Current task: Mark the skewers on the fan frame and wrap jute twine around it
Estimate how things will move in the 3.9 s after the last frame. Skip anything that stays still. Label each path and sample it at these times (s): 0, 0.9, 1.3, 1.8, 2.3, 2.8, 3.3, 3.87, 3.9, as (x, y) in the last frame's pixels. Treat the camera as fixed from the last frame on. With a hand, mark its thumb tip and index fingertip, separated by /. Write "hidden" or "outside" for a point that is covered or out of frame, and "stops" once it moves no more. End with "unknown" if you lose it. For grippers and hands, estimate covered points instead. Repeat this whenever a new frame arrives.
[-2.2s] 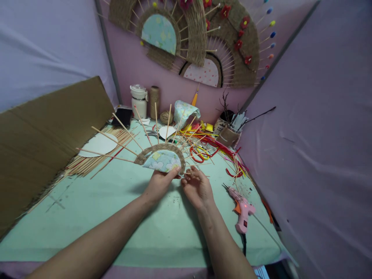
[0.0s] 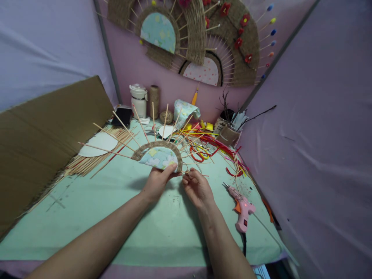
semicircular fan frame with skewers: (158, 154) (156, 153) (158, 155) (155, 152) (148, 144) (145, 143) (144, 146) stops
jute twine strand: (185, 174) (184, 171) (185, 172) (183, 168) (185, 163) (176, 160) (178, 155) (185, 164) (185, 164)
left hand: (177, 163)/(175, 161) (175, 161)/(172, 158) (176, 164)/(175, 162) (174, 160)/(171, 158) (162, 150)/(163, 149) (154, 151)/(158, 148) (154, 154)/(156, 151) stops
right hand: (188, 173)/(193, 170) (186, 170)/(192, 170) (186, 173)/(194, 174) (193, 165)/(191, 168) (194, 168)/(195, 162) (173, 165)/(175, 168) (185, 160)/(186, 160) (243, 202)/(249, 218) (241, 203)/(249, 221)

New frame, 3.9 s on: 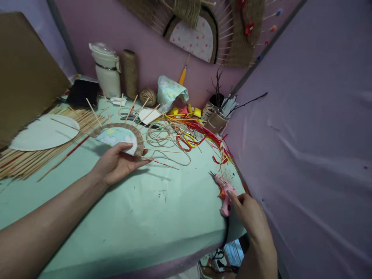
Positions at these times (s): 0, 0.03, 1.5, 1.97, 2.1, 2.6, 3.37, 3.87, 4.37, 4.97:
semicircular fan frame with skewers: (119, 136) (120, 136) (125, 142) stops
pink hot glue gun: (226, 191) (226, 192) hidden (183, 181) (183, 181) (182, 181) (181, 181) (181, 181) (199, 180) (222, 184)
left hand: (133, 147)/(135, 143) (134, 148)/(135, 143) (143, 154)/(147, 152) (145, 155)/(148, 152) (145, 156)/(147, 152) (145, 156)/(148, 152) (145, 156)/(148, 153) (145, 156)/(147, 152) (143, 154)/(146, 153) (142, 153)/(145, 152)

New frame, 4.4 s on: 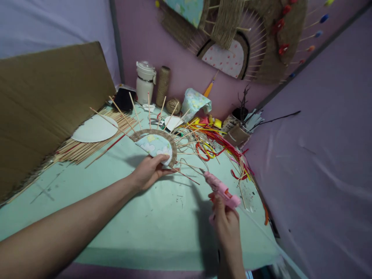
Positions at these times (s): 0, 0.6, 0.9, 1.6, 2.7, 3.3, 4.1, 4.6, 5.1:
semicircular fan frame with skewers: (156, 143) (156, 143) (156, 144) (161, 148) (167, 155) (170, 159) stops
pink hot glue gun: (221, 191) (242, 200) (238, 199) (244, 206) stops
jute twine strand: (189, 163) (189, 163) (189, 163) (190, 175) (198, 176) (194, 181) (192, 183) (191, 182) (192, 180)
left hand: (169, 157)/(171, 156) (168, 156)/(171, 155) (167, 155)/(169, 152) (166, 158)/(172, 154) (172, 165)/(177, 161) (173, 170)/(180, 167) stops
right hand: (216, 193)/(207, 194) (243, 200)/(242, 217) (239, 190)/(237, 188) (193, 179)/(191, 180) (201, 179)/(198, 180) (200, 182)/(200, 185) (198, 176)/(199, 182) (190, 178)/(194, 183) (195, 173)/(196, 177)

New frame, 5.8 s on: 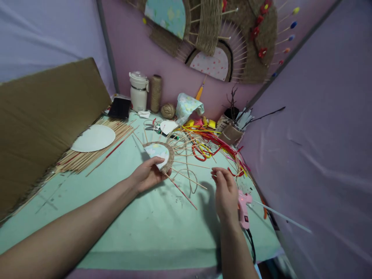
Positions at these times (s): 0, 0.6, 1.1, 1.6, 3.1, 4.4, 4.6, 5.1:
semicircular fan frame with skewers: (160, 155) (166, 156) (170, 159) (166, 155) (166, 149) (170, 155) stops
pink hot glue gun: (243, 201) (243, 201) (243, 201) (243, 201) (242, 194) (203, 192) stops
jute twine strand: (189, 177) (189, 177) (187, 177) (188, 175) (181, 172) stops
left hand: (165, 161)/(166, 154) (168, 162)/(169, 155) (170, 167)/(175, 161) (166, 160)/(170, 155) (165, 154)/(167, 149) (169, 158)/(176, 157) (169, 158)/(173, 160) (168, 157)/(170, 158)
right hand: (220, 172)/(216, 171) (214, 191)/(212, 188) (187, 180)/(180, 183) (189, 182)/(181, 183) (233, 200)/(236, 199) (203, 197)/(190, 205) (206, 198)/(192, 206) (207, 196)/(195, 208)

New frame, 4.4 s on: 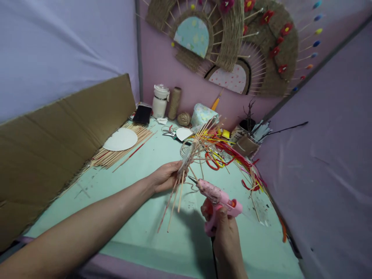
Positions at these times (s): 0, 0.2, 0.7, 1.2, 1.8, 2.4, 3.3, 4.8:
pink hot glue gun: (219, 199) (219, 200) (217, 201) (216, 200) (216, 200) (219, 203) (254, 217) (254, 217)
left hand: (186, 163)/(192, 163) (186, 163)/(189, 165) (185, 162)/(187, 163) (185, 162)/(188, 163) (185, 163)/(187, 164) (183, 160)/(186, 161) stops
right hand: (219, 204)/(204, 211) (222, 205)/(206, 212) (223, 204)/(208, 215) (221, 204)/(207, 218) (222, 204)/(207, 218) (227, 207)/(207, 214) (210, 189)/(211, 175) (208, 178)/(205, 173)

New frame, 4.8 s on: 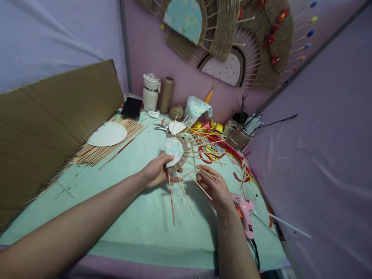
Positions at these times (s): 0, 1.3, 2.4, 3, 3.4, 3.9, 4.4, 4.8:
jute twine strand: (195, 171) (205, 170) (204, 168) (203, 165) (194, 163) (196, 170) stops
right hand: (201, 172)/(198, 167) (210, 166)/(211, 165) (207, 166)/(209, 167) (211, 166)/(211, 165) (233, 172)/(232, 171) (197, 172)/(197, 172) (198, 173)/(197, 169) (201, 172)/(193, 178)

